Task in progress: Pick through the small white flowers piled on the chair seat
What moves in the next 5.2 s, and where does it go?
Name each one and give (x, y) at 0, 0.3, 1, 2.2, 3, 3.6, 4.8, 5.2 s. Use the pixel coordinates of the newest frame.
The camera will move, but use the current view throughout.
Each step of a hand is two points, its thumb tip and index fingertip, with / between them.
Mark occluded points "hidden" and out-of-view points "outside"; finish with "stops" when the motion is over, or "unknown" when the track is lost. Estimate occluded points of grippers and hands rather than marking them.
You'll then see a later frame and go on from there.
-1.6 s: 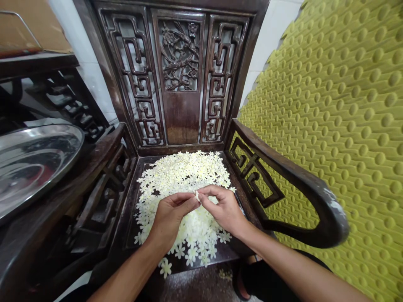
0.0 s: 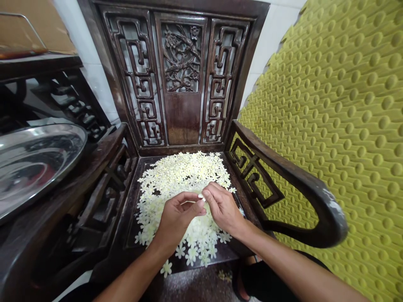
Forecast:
left hand: (204, 203)/(202, 200) (197, 198)/(196, 197) (195, 199)/(201, 198) (202, 202)/(201, 198) (198, 200)/(199, 202) (193, 202)/(198, 204) (200, 201)/(196, 199) (202, 201)/(198, 200)
right hand: (204, 191)/(206, 204) (203, 193)/(194, 199) (199, 194)/(194, 197) (199, 194)/(200, 206) (199, 199)/(202, 210) (206, 187)/(202, 208) (201, 193)/(197, 199) (201, 195)/(196, 197)

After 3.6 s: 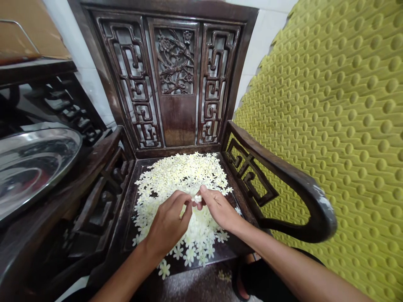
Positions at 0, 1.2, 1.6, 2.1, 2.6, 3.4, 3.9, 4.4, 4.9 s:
right hand: (201, 188)/(198, 208) (196, 193)/(193, 199) (196, 195)/(192, 198) (197, 196)/(192, 198) (197, 195)/(192, 197) (196, 198)/(195, 199) stops

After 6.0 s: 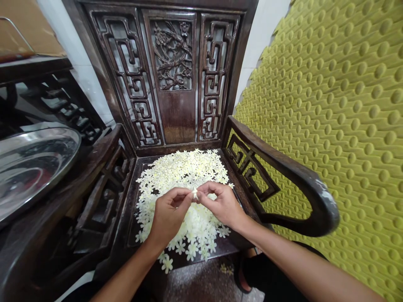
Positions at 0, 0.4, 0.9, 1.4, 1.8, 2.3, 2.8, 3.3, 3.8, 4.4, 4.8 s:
left hand: (195, 196)/(195, 196) (201, 200)/(196, 193) (198, 196)/(195, 193) (195, 193)/(192, 197) (191, 191)/(188, 194) (196, 197)/(194, 191) (198, 197)/(195, 195) (193, 194)/(195, 195) (193, 193)/(193, 197) (192, 195)/(191, 198) (192, 193)/(183, 191)
right hand: (198, 194)/(196, 196) (200, 192)/(199, 195) (198, 189)/(198, 194) (198, 190)/(197, 194) (203, 188)/(202, 188) (200, 191)/(198, 192) (198, 195)/(196, 197) (199, 195)/(197, 198) (194, 195)/(195, 201) (195, 194)/(195, 197) (195, 193)/(193, 196)

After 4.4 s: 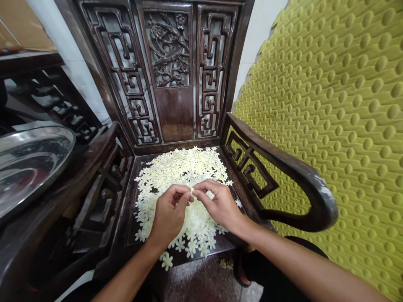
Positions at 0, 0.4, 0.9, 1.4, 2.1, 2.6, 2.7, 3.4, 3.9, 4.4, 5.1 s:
small stack of white flowers: (191, 191) (192, 193) (194, 188) (194, 190) (191, 191) (196, 199) (196, 199) (194, 189) (196, 191) (196, 191) (206, 176)
left hand: (191, 193)/(190, 196) (191, 191)/(182, 190) (193, 191)/(187, 186) (196, 194)/(196, 192) (188, 196)/(198, 191) (198, 197)/(197, 199) (198, 197)/(197, 198) (187, 191)/(186, 190) (198, 198)/(196, 194) (192, 195)/(197, 196) (189, 193)/(188, 194)
right hand: (194, 192)/(194, 195) (194, 191)/(192, 194) (195, 191)/(194, 192) (197, 188)/(196, 196) (193, 193)/(191, 193) (196, 190)/(202, 204) (196, 189)/(204, 204) (196, 185)/(198, 195) (197, 183)/(200, 198) (197, 183)/(200, 200) (209, 171)/(210, 182)

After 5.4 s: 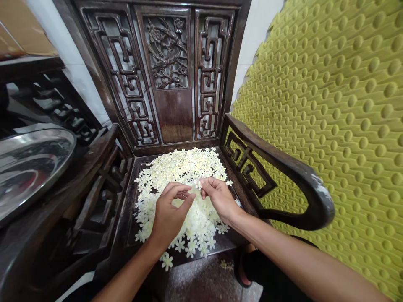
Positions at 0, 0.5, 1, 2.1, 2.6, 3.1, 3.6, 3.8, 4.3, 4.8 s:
small stack of white flowers: (198, 185) (195, 191) (195, 191) (197, 184) (195, 191) (194, 191) (196, 187) (204, 175) (193, 189) (194, 189)
left hand: (193, 193)/(192, 190) (193, 194)/(194, 195) (192, 194)/(196, 195) (191, 193)/(190, 191) (193, 195)/(193, 197) (192, 194)/(193, 197) (191, 193)/(193, 199) (188, 193)/(189, 195) (192, 193)/(190, 192) (190, 192)/(193, 192)
right hand: (200, 178)/(203, 193) (195, 184)/(201, 199) (196, 183)/(201, 199) (201, 178)/(204, 193) (195, 184)/(201, 199) (195, 183)/(200, 199) (199, 174)/(201, 188) (205, 169)/(209, 182) (194, 183)/(199, 196) (195, 182)/(199, 197)

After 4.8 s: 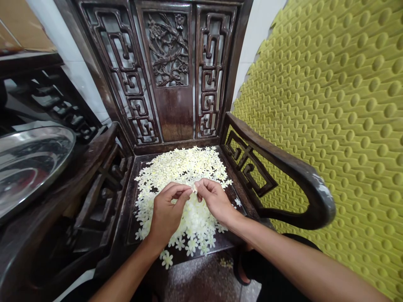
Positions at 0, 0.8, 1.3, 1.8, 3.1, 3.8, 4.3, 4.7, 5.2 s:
small stack of white flowers: (194, 188) (196, 184) (200, 177) (194, 188) (197, 180) (194, 189) (194, 189) (194, 188) (198, 180)
left hand: (190, 191)/(193, 191) (196, 195)/(194, 193) (193, 197)/(194, 200) (193, 193)/(191, 193) (190, 192)/(189, 187) (192, 193)/(192, 194) (191, 192)/(192, 194) (192, 193)/(194, 197) (189, 192)/(193, 191)
right hand: (195, 181)/(199, 197) (199, 177)/(203, 191) (203, 172)/(205, 187) (196, 181)/(199, 195) (201, 174)/(205, 188) (194, 183)/(200, 197) (195, 183)/(200, 197) (195, 180)/(198, 196) (202, 173)/(206, 187)

